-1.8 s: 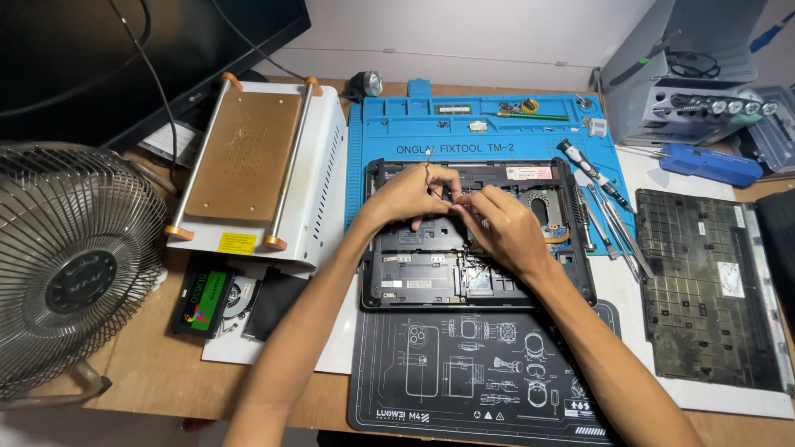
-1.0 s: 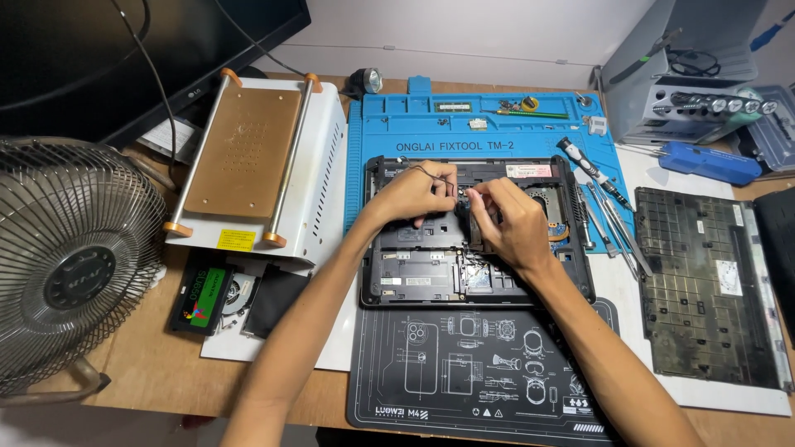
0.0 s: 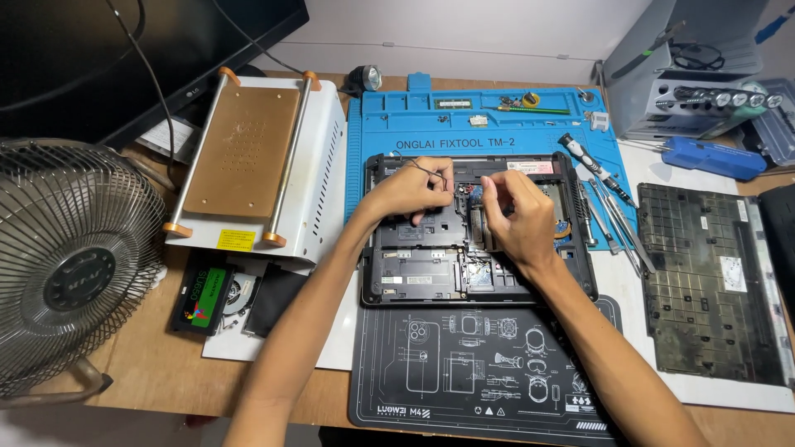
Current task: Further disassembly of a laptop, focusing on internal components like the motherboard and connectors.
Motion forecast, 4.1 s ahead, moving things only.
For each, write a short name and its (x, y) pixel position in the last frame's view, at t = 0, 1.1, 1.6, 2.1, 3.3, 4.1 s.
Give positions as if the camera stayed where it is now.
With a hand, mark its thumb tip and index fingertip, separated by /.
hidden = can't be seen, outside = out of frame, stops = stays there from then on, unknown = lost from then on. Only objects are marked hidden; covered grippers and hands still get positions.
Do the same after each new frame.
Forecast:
thin black antenna wire: (431, 173) (445, 153) (444, 151) (450, 180) (446, 223) (447, 207)
left hand: (450, 203)/(445, 198) (448, 183)/(450, 187) (449, 182)/(449, 186) (460, 193)/(454, 207) (442, 231)/(437, 233) (441, 210)/(441, 214)
right hand: (485, 179)/(486, 188) (483, 180)/(483, 185) (481, 182)/(481, 188) (483, 182)/(483, 187) (472, 194)/(473, 197) (453, 235)/(470, 236)

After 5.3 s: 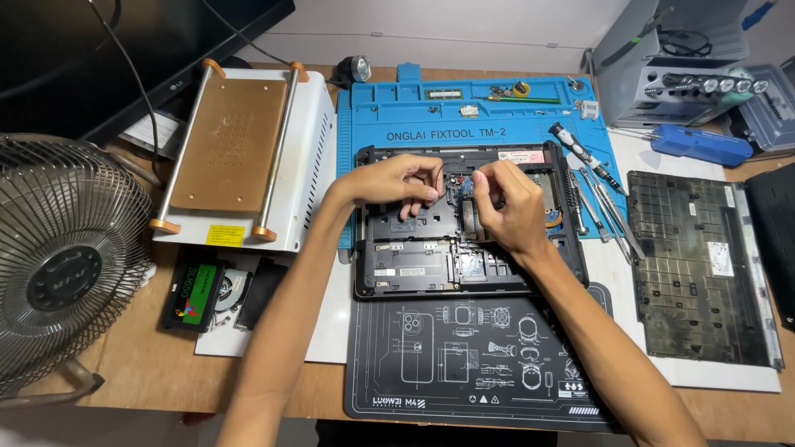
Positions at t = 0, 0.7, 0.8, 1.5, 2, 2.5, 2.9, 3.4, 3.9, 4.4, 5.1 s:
thin black antenna wire: (439, 184) (425, 186) (433, 179) (438, 162) (437, 163) (437, 163) (446, 168) (446, 155) (455, 160) (469, 172) (453, 199)
left hand: (439, 197)/(443, 196) (444, 189)/(448, 189) (441, 192)/(451, 184) (441, 192)/(446, 188) (441, 189)/(443, 188) (442, 189)/(441, 189) (441, 181)/(443, 186) (441, 168)/(450, 171) (451, 168)/(454, 171) (465, 199)/(484, 145) (477, 266)/(487, 257)
right hand: (478, 174)/(475, 183) (450, 205)/(451, 200) (450, 200)/(450, 198) (468, 184)/(467, 184) (482, 172)/(478, 184) (477, 173)/(474, 186) (474, 174)/(472, 187) (479, 170)/(476, 183) (462, 182)/(462, 179) (477, 168)/(476, 173) (473, 168)/(474, 171)

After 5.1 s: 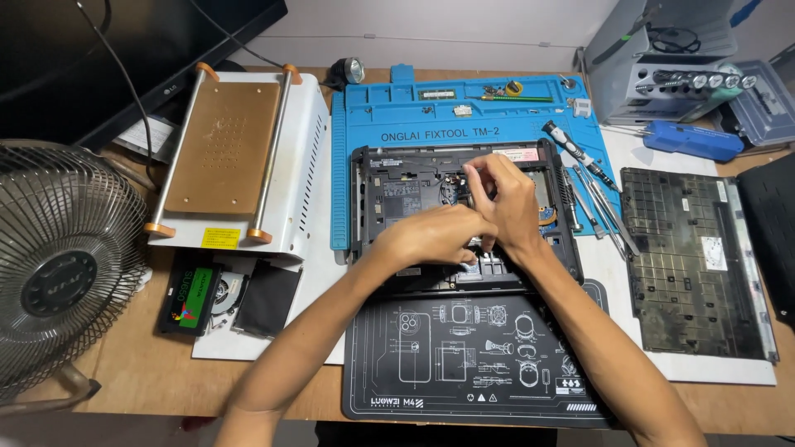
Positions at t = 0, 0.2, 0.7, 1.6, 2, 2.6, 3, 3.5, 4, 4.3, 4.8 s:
thin black antenna wire: (447, 199) (446, 193) (444, 192) (442, 187) (441, 186) (445, 194) (448, 194) (444, 203) (440, 197) (435, 187) (422, 170)
left hand: (472, 264)/(482, 255) (476, 269)/(483, 261) (478, 256)/(477, 254) (455, 240)/(460, 247) (447, 244)/(450, 246) (450, 238)/(445, 237) (448, 234)/(439, 231) (434, 218)/(425, 218) (423, 214)/(416, 220) (423, 207)/(412, 213) (407, 176)/(401, 185)
right hand: (467, 167)/(468, 170) (466, 168)/(467, 171) (467, 168)/(468, 170) (466, 169)/(467, 171) (466, 167)/(468, 172) (467, 169)/(467, 172) (469, 169)/(469, 173) (465, 168)/(466, 174) (466, 170)/(466, 174) (460, 177)/(462, 179) (461, 188)/(458, 188)

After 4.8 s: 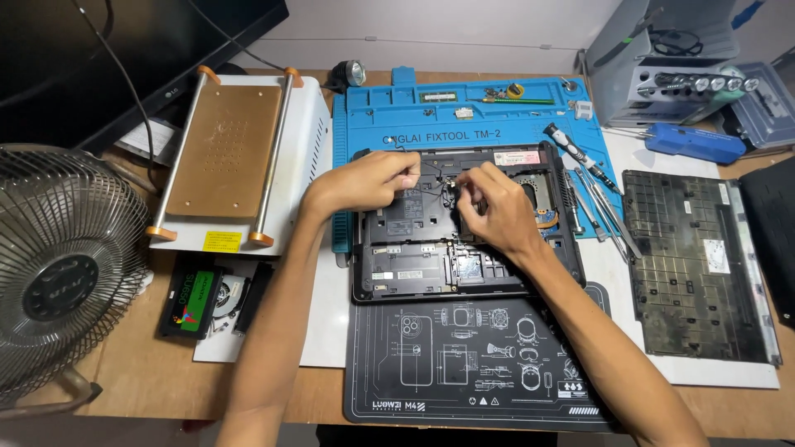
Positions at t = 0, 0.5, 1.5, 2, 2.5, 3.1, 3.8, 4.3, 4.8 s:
thin black antenna wire: (425, 174) (432, 158) (439, 172) (436, 169) (429, 162) (431, 158) (447, 158) (447, 167) (447, 170)
left hand: (409, 180)/(404, 188) (437, 183)/(440, 188) (444, 203)/(442, 187) (448, 218)/(440, 194) (433, 205)/(439, 194) (432, 193)/(438, 190) (444, 186)/(436, 184) (442, 200)/(449, 183) (448, 190)/(449, 180)
right hand: (464, 192)/(461, 191) (451, 202)/(451, 200) (456, 193)/(457, 192) (462, 183)/(466, 183) (461, 183)/(466, 185) (462, 184)/(466, 185) (475, 174)/(469, 173) (470, 180)/(466, 178) (464, 188)/(464, 185)

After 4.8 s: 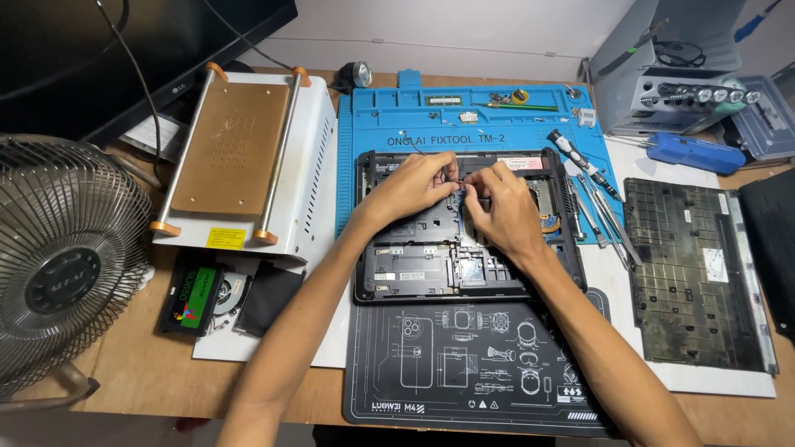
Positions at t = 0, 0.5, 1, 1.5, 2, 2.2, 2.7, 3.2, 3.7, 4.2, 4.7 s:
thin black antenna wire: (450, 171) (448, 156) (440, 142) (441, 143) (435, 142) (434, 143) (436, 144) (438, 141) (438, 136) (432, 144) (436, 137)
left hand: (451, 191)/(452, 181) (453, 185)/(450, 179) (449, 179)/(442, 165) stops
right hand: (467, 190)/(466, 187) (465, 190)/(467, 188) (464, 190)/(466, 189) (466, 188)/(468, 190) (461, 188)/(465, 191) (459, 184)/(466, 191) (459, 186)/(465, 192) (459, 183)/(468, 191) (458, 185)/(467, 193) (458, 179)/(462, 181) (599, 186)/(601, 190)

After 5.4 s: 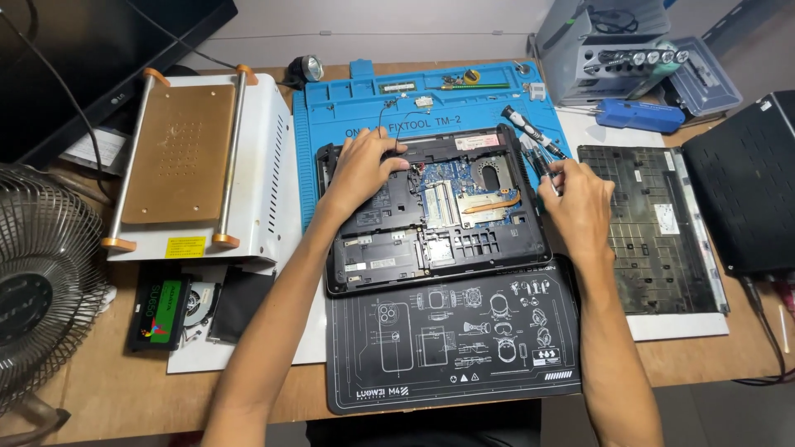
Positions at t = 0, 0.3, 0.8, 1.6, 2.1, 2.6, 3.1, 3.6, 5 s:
thin black antenna wire: (388, 120) (385, 120) (384, 125) (369, 136) (351, 150) stops
slim metal spudger: (547, 174) (578, 154) (496, 215) (484, 217) (473, 224) (455, 199) (414, 181) (387, 152) (395, 162)
dark-handled precision screwdriver: (550, 175) (576, 149) (480, 216) (467, 219) (467, 268) (458, 223) hidden hidden hidden
left hand: (407, 163)/(404, 152) (407, 162)/(404, 152) (406, 162)/(404, 152) (405, 182)/(408, 154) (473, 223)/(496, 219) (444, 192)/(460, 201) (438, 195)/(448, 209) (408, 162)/(420, 176) (422, 173)/(429, 181)
right hand: (546, 180)/(552, 170) (577, 147)/(578, 141) (491, 218)/(500, 212) (497, 229)/(502, 222) (505, 295)/(529, 283) (480, 220)/(490, 186) (485, 214)/(485, 213) (489, 218)/(485, 217) (505, 219)/(473, 216)

